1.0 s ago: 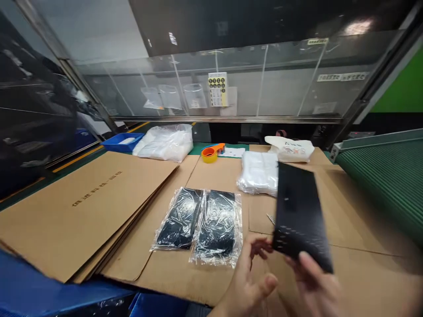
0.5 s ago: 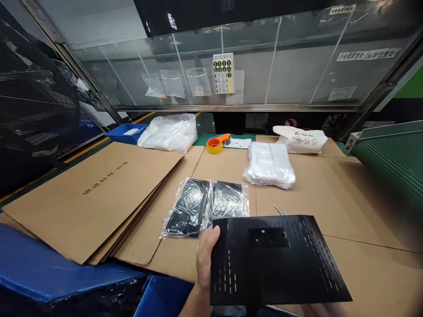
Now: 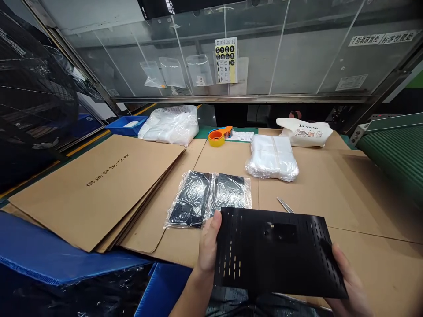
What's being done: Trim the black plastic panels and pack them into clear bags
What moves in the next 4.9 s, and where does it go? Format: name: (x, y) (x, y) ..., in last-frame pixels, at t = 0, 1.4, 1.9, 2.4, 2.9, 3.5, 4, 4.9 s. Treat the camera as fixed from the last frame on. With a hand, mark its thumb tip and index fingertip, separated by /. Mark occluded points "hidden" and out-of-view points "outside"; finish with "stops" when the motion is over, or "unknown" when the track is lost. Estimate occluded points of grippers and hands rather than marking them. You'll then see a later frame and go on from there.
black vented plastic panel: (276, 252) (268, 244) (314, 228) (370, 235) (335, 222) (293, 189) (308, 197) (298, 215)
clear plastic bag: hidden hidden hidden hidden hidden (273, 155) (274, 154) (277, 165)
right hand: (331, 244)/(308, 243) (322, 254)/(319, 239) (352, 254)/(336, 235) (373, 265)/(362, 263) (347, 251)/(335, 242) (304, 211)/(296, 219) (316, 223)/(308, 224) (302, 250)/(304, 254)

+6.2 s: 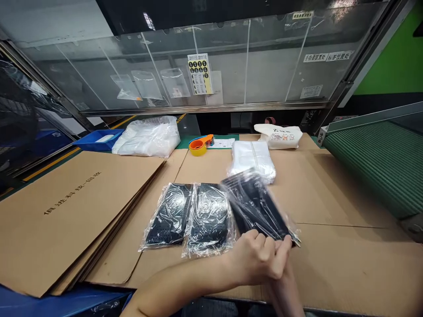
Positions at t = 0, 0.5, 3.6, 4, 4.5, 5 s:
black vented plastic panel: (258, 210) (283, 205) (169, 213) stops
black vented plastic panel: hidden hidden (263, 216) (231, 266) (233, 292) (232, 298)
silver utility knife: hidden hidden hidden (276, 219) (278, 252) (257, 259)
clear plastic bag: (258, 210) (283, 205) (168, 215) stops
left hand: (281, 247)/(289, 236) (285, 291)/(278, 236) unknown
right hand: (269, 250)/(267, 255) (274, 241)/(265, 238) (292, 224)/(289, 230) (277, 233)/(278, 222) (278, 255)/(265, 238) (277, 271)/(254, 244)

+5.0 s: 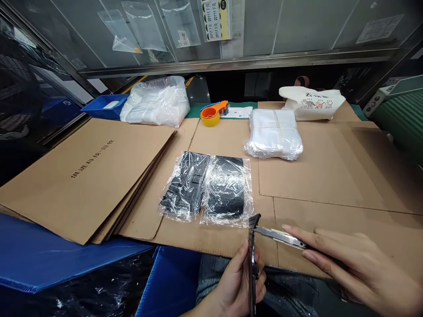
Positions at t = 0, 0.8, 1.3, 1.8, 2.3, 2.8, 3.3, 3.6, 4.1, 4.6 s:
black vented plastic panel: (253, 267) (253, 265) (252, 264) (252, 264) (250, 265) (250, 266) (251, 265) (252, 266) (250, 265) (257, 234)
silver utility knife: (286, 239) (282, 268) (279, 250) (275, 234) (272, 241) (273, 239) (272, 241) (274, 237) (272, 256) (297, 197)
left hand: (255, 248)/(256, 258) (247, 239)/(256, 266) (246, 241)/(255, 265) (249, 243)/(253, 262) (249, 244)/(252, 263) (249, 244)/(253, 263) (247, 242)/(253, 264) (249, 244)/(253, 264) (249, 242)/(254, 269) (228, 225)/(225, 210)
right hand: (311, 254)/(285, 225) (314, 279)/(285, 252) unknown

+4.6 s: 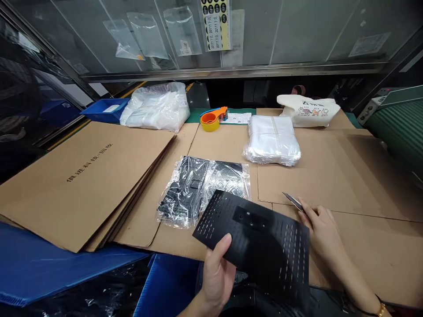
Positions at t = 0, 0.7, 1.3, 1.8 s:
black vented plastic panel: (256, 242) (283, 235) (287, 239) (291, 235)
silver utility knife: (295, 203) (286, 196) (286, 196) hidden
left hand: (227, 233)/(224, 217) (227, 249)/(240, 231) (225, 224)/(234, 221) (229, 220)/(241, 221)
right hand: (301, 212)/(295, 199) (334, 226)/(313, 225) (346, 222)/(316, 237) (352, 222)/(318, 222)

